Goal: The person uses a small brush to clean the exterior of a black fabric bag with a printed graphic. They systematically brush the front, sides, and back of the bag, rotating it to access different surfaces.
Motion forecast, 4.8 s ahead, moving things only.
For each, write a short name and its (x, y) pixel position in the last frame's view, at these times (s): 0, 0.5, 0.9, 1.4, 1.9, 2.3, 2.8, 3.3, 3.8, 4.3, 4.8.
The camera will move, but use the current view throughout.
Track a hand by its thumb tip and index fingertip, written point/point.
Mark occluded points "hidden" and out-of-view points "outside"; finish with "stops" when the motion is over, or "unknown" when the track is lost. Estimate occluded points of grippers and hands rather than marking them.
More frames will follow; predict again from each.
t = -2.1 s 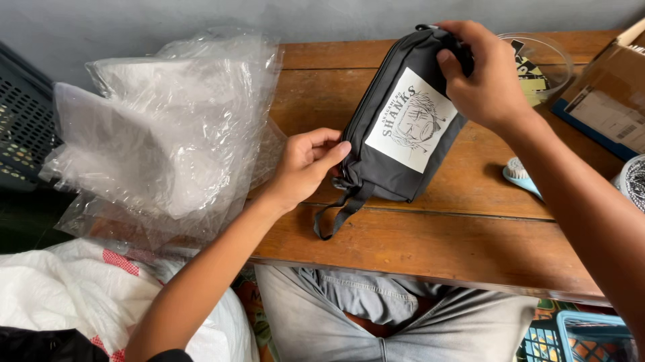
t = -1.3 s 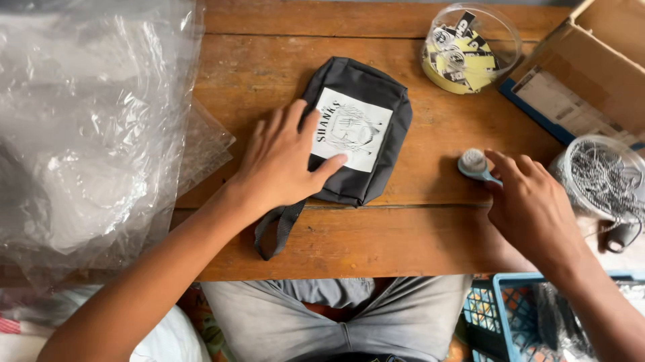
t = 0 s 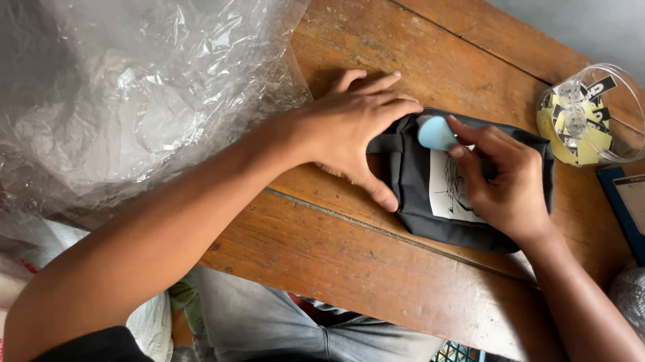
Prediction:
black pouch with printed graphic: (469, 181) (471, 176) (474, 182) (480, 181) (485, 183) (487, 187) stops
small light blue brush: (448, 139) (440, 202) (456, 133) (462, 157) (459, 215) (442, 166) (463, 148) (485, 198) (462, 210) (468, 155) (468, 136)
left hand: (392, 214)/(419, 107) (389, 214)/(421, 110) (388, 213)/(425, 111) (390, 213)/(429, 113) (390, 213)/(432, 114) (390, 214)/(432, 116) (392, 214)/(435, 115) (392, 213)/(437, 117) (389, 211)/(436, 113) (393, 214)/(436, 113) (391, 213)/(431, 111)
right hand: (455, 148)/(450, 122) (448, 203)/(422, 189) (458, 144)/(457, 117) (470, 167)/(457, 143) (467, 215)/(435, 202) (450, 178)/(438, 152) (476, 174)/(464, 136) (502, 209)/(474, 183) (480, 215)/(449, 202) (489, 171)/(467, 145) (488, 157)/(471, 132)

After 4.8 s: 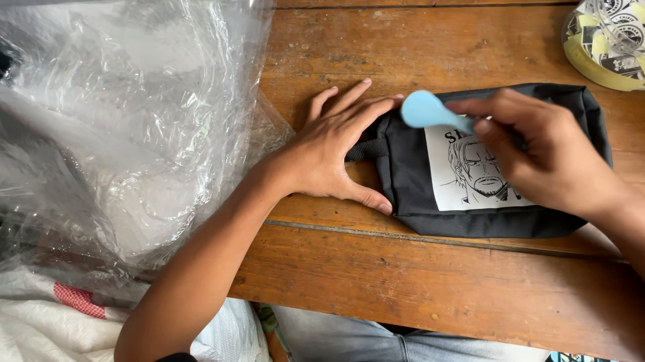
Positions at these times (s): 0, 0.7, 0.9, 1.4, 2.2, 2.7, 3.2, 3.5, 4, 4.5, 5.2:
small light blue brush: (439, 115) (423, 145) (444, 217) (439, 179) (483, 207) (444, 164) (478, 108) (481, 196) (480, 125) (486, 124) (466, 156)
left hand: (389, 215)/(400, 101) (388, 215)/(401, 101) (388, 215)/(400, 101) (388, 213)/(404, 103) (385, 211)/(401, 104) (386, 212)/(402, 103) (398, 218)/(402, 101) (417, 225)/(403, 99) (410, 224)/(402, 101) stops
right hand: (478, 126)/(452, 106) (464, 149)/(432, 132) (484, 202)/(443, 207) (479, 173)/(442, 174) (523, 187)/(482, 200) (481, 161)/(448, 154) (518, 115)/(486, 97) (517, 181)/(475, 189) (523, 130)/(487, 115) (531, 127)/(494, 116) (512, 156)/(475, 147)

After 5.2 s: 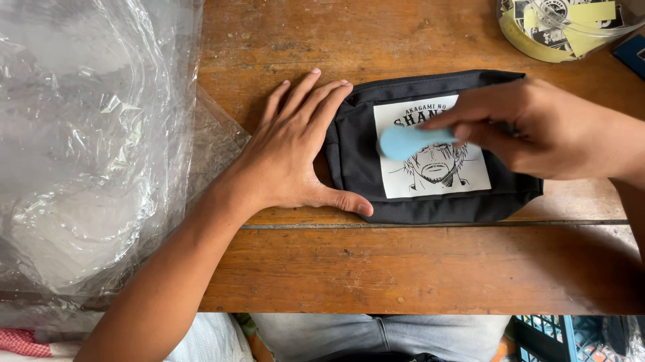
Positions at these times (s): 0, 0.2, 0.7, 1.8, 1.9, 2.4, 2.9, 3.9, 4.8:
black pouch with printed graphic: (433, 148) (432, 148) (432, 148) (405, 142) (402, 142) (406, 146) stops
small light blue brush: (417, 139) (443, 207) (415, 191) (459, 117) (472, 165) (493, 131) (504, 83) (527, 180) (537, 95)
left hand: (368, 218)/(349, 85) (368, 216)/(349, 86) (364, 222)/(350, 85) (339, 209)/(324, 79) (340, 207)/(324, 78) (340, 211)/(327, 80) (342, 213)/(331, 81) stops
right hand: (460, 135)/(425, 128) (483, 184)/(430, 200) (459, 177)/(411, 183) (503, 119)/(468, 103) (526, 154)/(479, 154) (555, 122)/(503, 121) (559, 89)/(519, 67) (575, 165)/(521, 166) (591, 84)/(556, 73)

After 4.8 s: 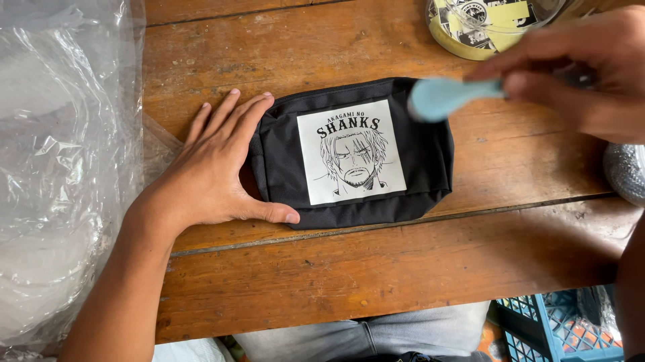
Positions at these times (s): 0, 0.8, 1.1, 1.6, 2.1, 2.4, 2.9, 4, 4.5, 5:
black pouch with printed graphic: (352, 153) (351, 152) (352, 153) (350, 153) (351, 159) (341, 152) (338, 124) (456, 103) (445, 131) (446, 131)
small light blue brush: (456, 95) (446, 83) (471, 186) (425, 158) (393, 91) (404, 157) (397, 157) (490, 223) (539, 204) (532, 151)
left hand: (296, 227)/(271, 101) (295, 226)/(270, 100) (295, 227)/(271, 99) (296, 227)/(271, 98) (294, 223)/(268, 99) (294, 209)/(264, 90) (325, 169)/(326, 161) (461, 157)/(468, 131) (384, 113)/(371, 121) (458, 101)/(423, 93)
right hand: (498, 81)/(468, 74) (494, 80)/(459, 70) (500, 167)/(469, 177) (464, 147)/(429, 150) (427, 91)/(403, 81) (429, 166)/(400, 149) (411, 172)/(398, 146) (516, 133)/(476, 122) (522, 131)/(595, 37) (467, 102)/(491, 96)

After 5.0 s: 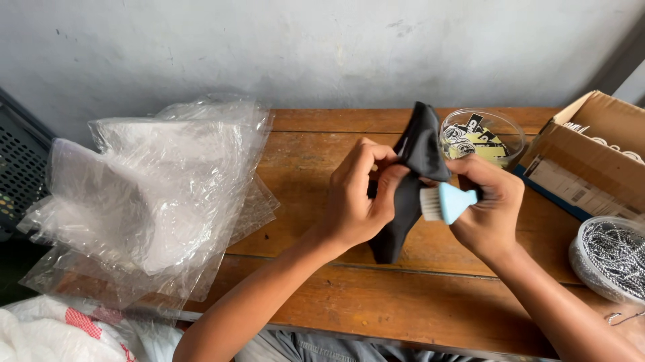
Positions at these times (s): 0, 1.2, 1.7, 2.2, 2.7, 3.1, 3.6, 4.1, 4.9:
black pouch with printed graphic: (408, 181) (392, 176) (391, 148) (404, 151) (371, 158) (367, 162) (378, 133) (392, 160) (382, 163)
small light blue brush: (456, 201) (430, 208) (408, 202) (429, 179) (411, 204) (421, 200) (418, 197) (428, 181) (418, 211)
left hand: (403, 162)/(394, 161) (375, 199)/(376, 186) (375, 161)/(368, 156) (398, 205)/(389, 205) (371, 169)/(369, 181) (363, 165)/(357, 175) (375, 184)/(363, 192) (371, 193)/(360, 177) (367, 186)/(373, 185)
right hand: (422, 174)/(434, 174) (409, 175)/(414, 167) (400, 200)/(405, 169) (417, 181)/(414, 168) (400, 208)/(399, 162) (411, 199)/(399, 174) (392, 198)/(388, 191) (414, 189)/(414, 190) (407, 180)/(414, 189)

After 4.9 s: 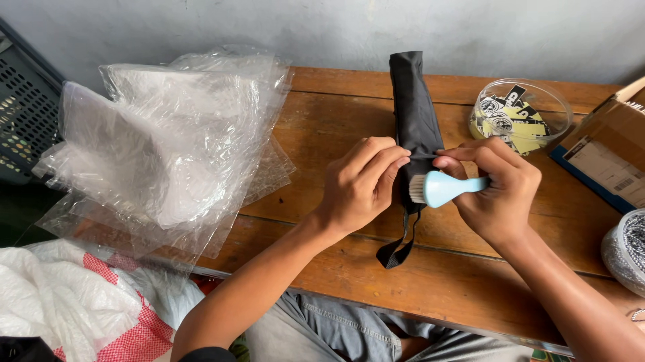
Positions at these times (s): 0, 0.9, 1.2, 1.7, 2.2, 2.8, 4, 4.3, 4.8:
black pouch with printed graphic: (416, 131) (419, 183) (421, 186) (436, 173) (403, 176) (391, 168) (369, 181) (371, 177) (362, 174)
small light blue brush: (448, 187) (498, 116) (515, 109) (579, 122) (445, 159) (385, 214) (442, 144) (428, 171) (454, 137)
left hand: (399, 155)/(404, 154) (378, 220)/(394, 231) (402, 186)/(404, 166) (464, 150)/(486, 100) (390, 211)/(375, 177) (379, 232)/(350, 199) (348, 226)/(330, 212) (341, 223)/(334, 209) (337, 219)/(324, 210)
right hand: (441, 152)/(447, 163) (448, 140)/(487, 144) (450, 148)/(499, 137) (471, 156)/(523, 101) (462, 178)/(457, 195) (401, 229)/(405, 235) (449, 160)/(458, 173) (438, 189)/(442, 195) (457, 153)/(464, 172)

